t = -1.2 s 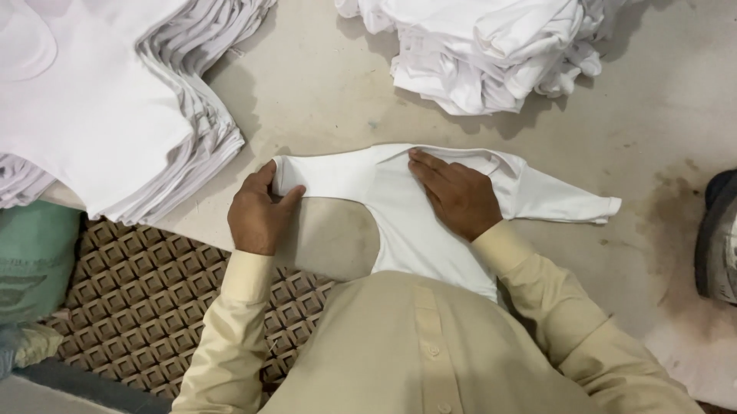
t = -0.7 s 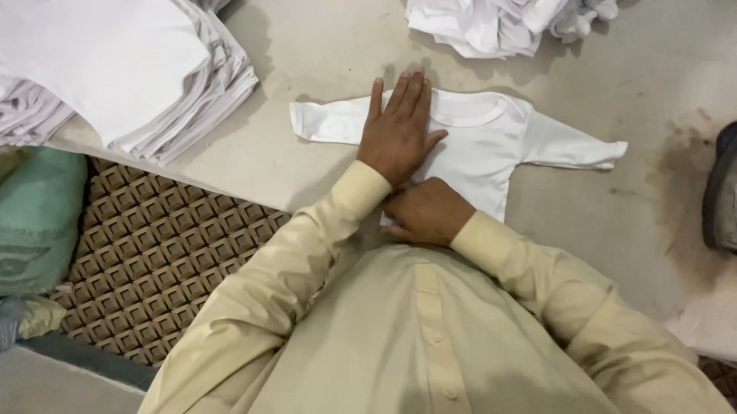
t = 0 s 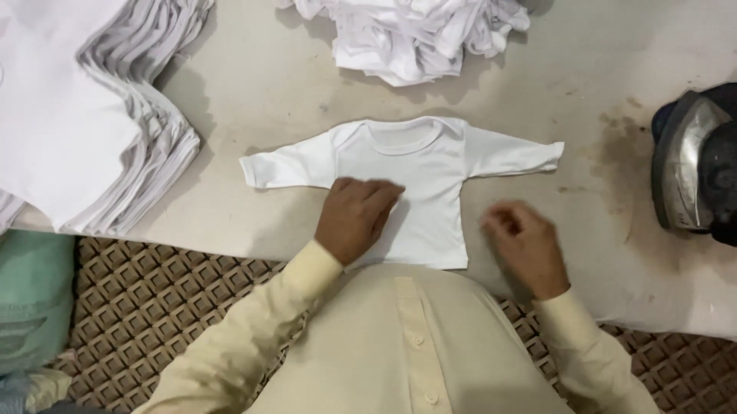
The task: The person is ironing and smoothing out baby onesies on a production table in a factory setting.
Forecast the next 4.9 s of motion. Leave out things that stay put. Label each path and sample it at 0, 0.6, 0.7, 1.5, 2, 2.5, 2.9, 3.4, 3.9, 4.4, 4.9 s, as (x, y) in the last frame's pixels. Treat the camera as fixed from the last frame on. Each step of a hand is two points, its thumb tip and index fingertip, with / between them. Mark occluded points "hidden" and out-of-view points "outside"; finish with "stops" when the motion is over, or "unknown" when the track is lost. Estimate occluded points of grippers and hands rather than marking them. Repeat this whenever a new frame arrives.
white long-sleeved baby shirt: (405, 184) (409, 181) (409, 181) (411, 182) (406, 177) (401, 185) (401, 185) (401, 185) (401, 185) (401, 185) (389, 193)
steel steam iron: (698, 161) (698, 161) (698, 161) (698, 161) (698, 161) (698, 161) (703, 173) (559, 169) (463, 154) (435, 150) (388, 153)
left hand: (395, 205)/(401, 193) (431, 129)/(427, 128) (427, 127)/(431, 124) (428, 123)/(430, 113) (475, 160)/(463, 116) (479, 164)/(462, 116) (478, 167)/(463, 117) (475, 171)/(461, 119) (380, 166)/(363, 129) (256, 174)/(230, 163) (246, 182)/(250, 169)
right hand: (485, 222)/(492, 216) (552, 146)/(559, 128) (543, 149)/(549, 131) (558, 145)/(558, 128) (553, 147)/(556, 128) (507, 149)/(545, 118) (736, 117)/outside (565, 167)/(563, 144) (442, 127)/(459, 106) (399, 144)/(403, 116) (344, 174)/(342, 142)

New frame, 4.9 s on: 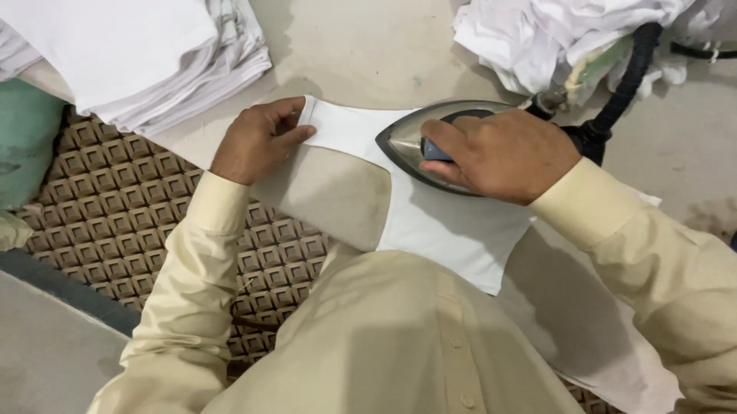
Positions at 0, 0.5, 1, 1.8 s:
white long-sleeved baby shirt: (456, 201) (441, 217) stops
steel steam iron: (451, 146) (373, 150) (330, 155) (406, 223)
left hand: (309, 129)/(315, 115) (267, 119)/(257, 103) (252, 127)/(239, 103) (280, 136)/(266, 107)
right hand: (427, 169)/(439, 134) (341, 152)/(344, 117) (306, 136)/(322, 110) (399, 190)/(416, 177)

